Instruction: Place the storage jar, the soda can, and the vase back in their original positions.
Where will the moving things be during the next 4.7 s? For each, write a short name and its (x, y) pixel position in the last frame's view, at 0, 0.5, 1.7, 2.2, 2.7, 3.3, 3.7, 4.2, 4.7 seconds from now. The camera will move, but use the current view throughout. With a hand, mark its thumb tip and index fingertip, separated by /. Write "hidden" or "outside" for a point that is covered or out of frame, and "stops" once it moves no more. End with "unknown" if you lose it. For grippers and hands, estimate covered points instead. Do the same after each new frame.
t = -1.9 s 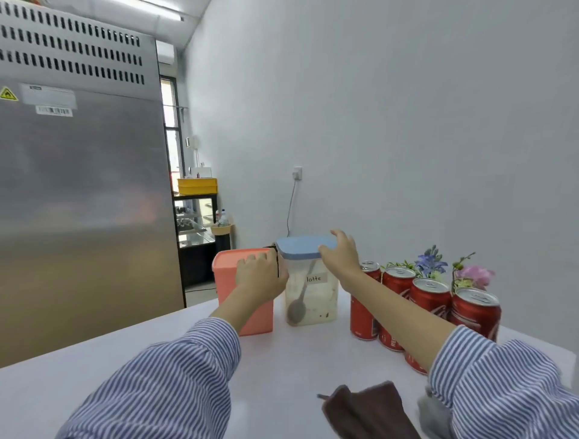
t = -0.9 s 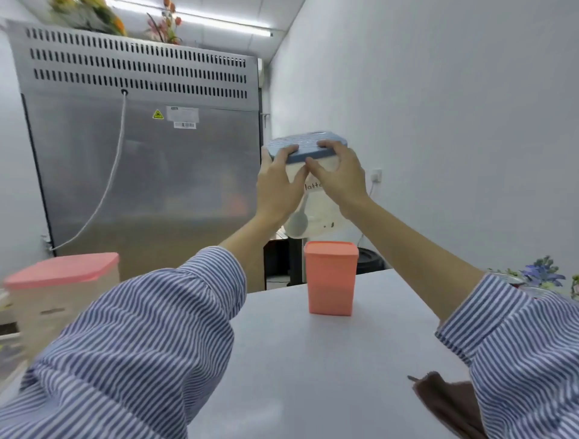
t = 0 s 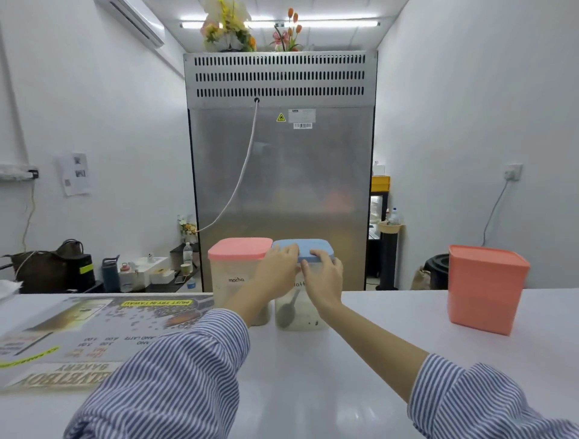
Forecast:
coral plastic container: (485, 290) (485, 290) (333, 194) (274, 215) (261, 212) stops
red Coca-Cola can: outside outside outside outside outside outside outside outside (384, 293)
red Coca-Cola can: outside outside outside outside outside outside outside outside (449, 329)
left hand: (297, 261)/(294, 254) (375, 265)/(380, 244) (334, 158)/(328, 153) (257, 185)/(260, 177) (434, 233)/(432, 223) outside outside outside (411, 256)/(398, 237)
right hand: (305, 259)/(311, 248) (400, 253)/(412, 239) (350, 163)/(358, 156) (277, 187)/(289, 167) (452, 215)/(455, 197) outside outside outside (455, 277)/(472, 265)

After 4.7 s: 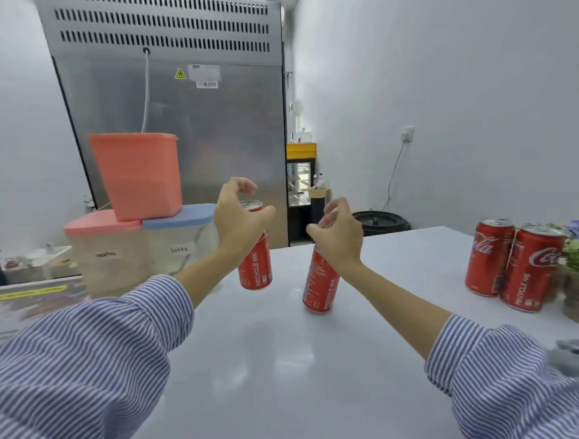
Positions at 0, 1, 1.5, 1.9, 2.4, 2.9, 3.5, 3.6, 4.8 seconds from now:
red Coca-Cola can: (489, 257) (489, 257) (489, 257) (489, 257) (479, 261) (466, 258) (338, 198) (314, 204) (310, 262)
red Coca-Cola can: (532, 268) (532, 268) (532, 268) (532, 268) (531, 264) (528, 272) (389, 242) (358, 244) (298, 222)
red Coca-Cola can: (253, 246) (230, 282) (248, 274) (247, 260) stops
red Coca-Cola can: (323, 272) (244, 237) (243, 225) (245, 232) stops
left hand: (270, 208)/(256, 190) (244, 242)/(242, 225) (264, 236)/(262, 220) (323, 219)/(315, 192) (495, 227)/(493, 209) (498, 238)/(459, 220) (361, 158)/(335, 139) (337, 165)/(312, 145) (333, 227)/(320, 212)
right hand: (313, 223)/(326, 212) (222, 239)/(240, 232) (249, 274)/(249, 250) (318, 234)/(322, 216) (530, 237)/(541, 221) (501, 247)/(529, 224) (366, 218)/(386, 199) (336, 224)/(354, 205) (326, 175)/(333, 182)

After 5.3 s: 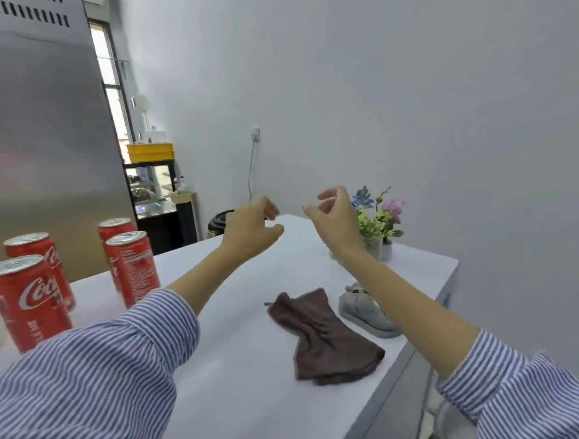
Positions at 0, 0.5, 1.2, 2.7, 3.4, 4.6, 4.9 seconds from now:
dark green plant in beige pot: (338, 220) (345, 226) (282, 200) (214, 254) stops
pale green plant in beige pot: (371, 235) (373, 239) (326, 207) (186, 231) stops
blue flower in gray pot: (362, 203) (362, 203) (362, 203) (362, 203) (362, 203) (227, 171) (197, 178)
pink orchid in white pot: (391, 220) (391, 220) (391, 220) (391, 220) (389, 220) (280, 211) (244, 221)
left hand: (278, 224)/(276, 212) (355, 240)/(322, 223) (299, 215)/(277, 195) (238, 259)/(206, 247) (339, 233)/(323, 217) (250, 196)/(230, 189) (226, 199)/(202, 199)
right hand: (304, 203)/(318, 198) (356, 238)/(389, 232) (310, 215)/(336, 193) (261, 233)/(272, 210) (357, 239)/(371, 238) (264, 233)/(272, 225) (234, 242)/(233, 238)

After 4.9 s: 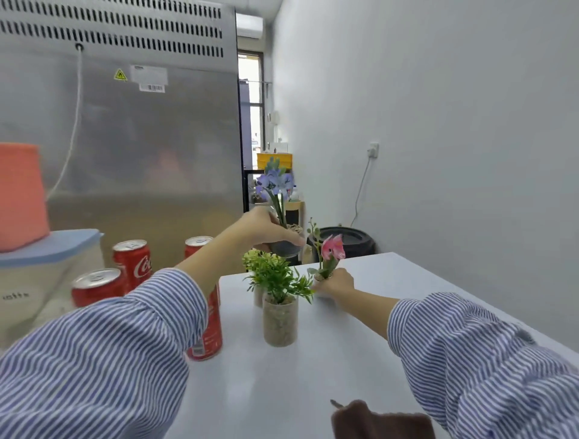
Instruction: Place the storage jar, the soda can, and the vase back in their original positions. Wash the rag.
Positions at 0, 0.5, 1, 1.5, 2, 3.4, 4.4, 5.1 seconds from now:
blue flower in gray pot: (279, 208) (325, 224) (352, 279) (355, 282) (355, 282) (355, 282) (355, 282) hidden
brown cloth: (380, 424) (380, 424) (380, 424) (380, 424) outside (442, 400) (468, 428) outside
left hand: (306, 239)/(282, 231) (350, 257)/(321, 245) (377, 311)/(344, 290) (379, 340)/(361, 331) outside/(338, 432) (489, 403)/(439, 365) (485, 415)/(436, 372) outside
right hand: (312, 284)/(313, 278) (344, 297)/(353, 280) (404, 321)/(417, 299) outside/(475, 430) outside outside outside outside

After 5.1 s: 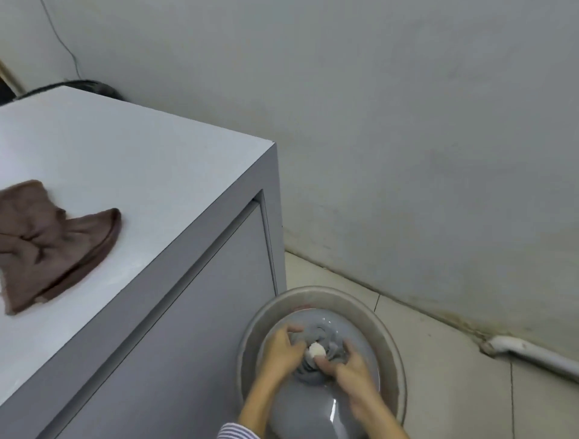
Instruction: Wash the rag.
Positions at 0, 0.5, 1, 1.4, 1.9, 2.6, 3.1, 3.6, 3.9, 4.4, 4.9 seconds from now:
gray rag with white tag: (318, 355) (314, 348) (317, 353) (312, 362) (313, 350) (323, 336) (325, 358) (322, 358) (324, 363) (325, 353) (330, 350)
left hand: (301, 342)/(303, 329) (292, 343)/(295, 334) (311, 338)/(326, 320) (302, 336)/(291, 330) (292, 351)/(297, 329) (332, 358)/(315, 336) (317, 346)/(313, 345) (304, 343)/(317, 328) (309, 345)/(316, 340) (326, 345)/(321, 324) (320, 316)/(319, 326)
right hand: (314, 360)/(336, 339) (313, 370)/(329, 347) (325, 328)/(321, 325) (342, 350)/(339, 347) (332, 323)/(324, 330) (341, 336)/(340, 326) (334, 357)/(331, 355) (330, 338)/(331, 329) (322, 354)/(342, 340) (334, 343)/(330, 337) (336, 346)/(348, 338)

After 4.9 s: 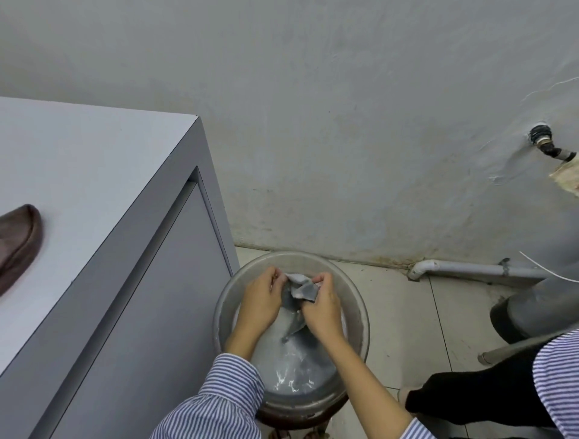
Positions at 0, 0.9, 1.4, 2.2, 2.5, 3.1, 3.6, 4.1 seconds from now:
gray rag with white tag: (298, 299) (289, 314) (287, 291) (288, 313) (291, 319) (282, 302) (287, 324) (288, 321)
left hand: (282, 272)/(283, 282) (286, 324)/(281, 298) (281, 247)/(273, 260) (269, 289)/(266, 282) (276, 315)/(272, 302) (282, 324)/(279, 314) (281, 300)/(286, 294) (279, 303)/(284, 282)
right hand: (302, 295)/(310, 284) (302, 305)/(301, 306) (299, 271)/(300, 275) (307, 287)/(315, 305) (316, 306)/(311, 295) (294, 319)/(293, 309) (304, 297)/(299, 293) (302, 306)/(299, 291)

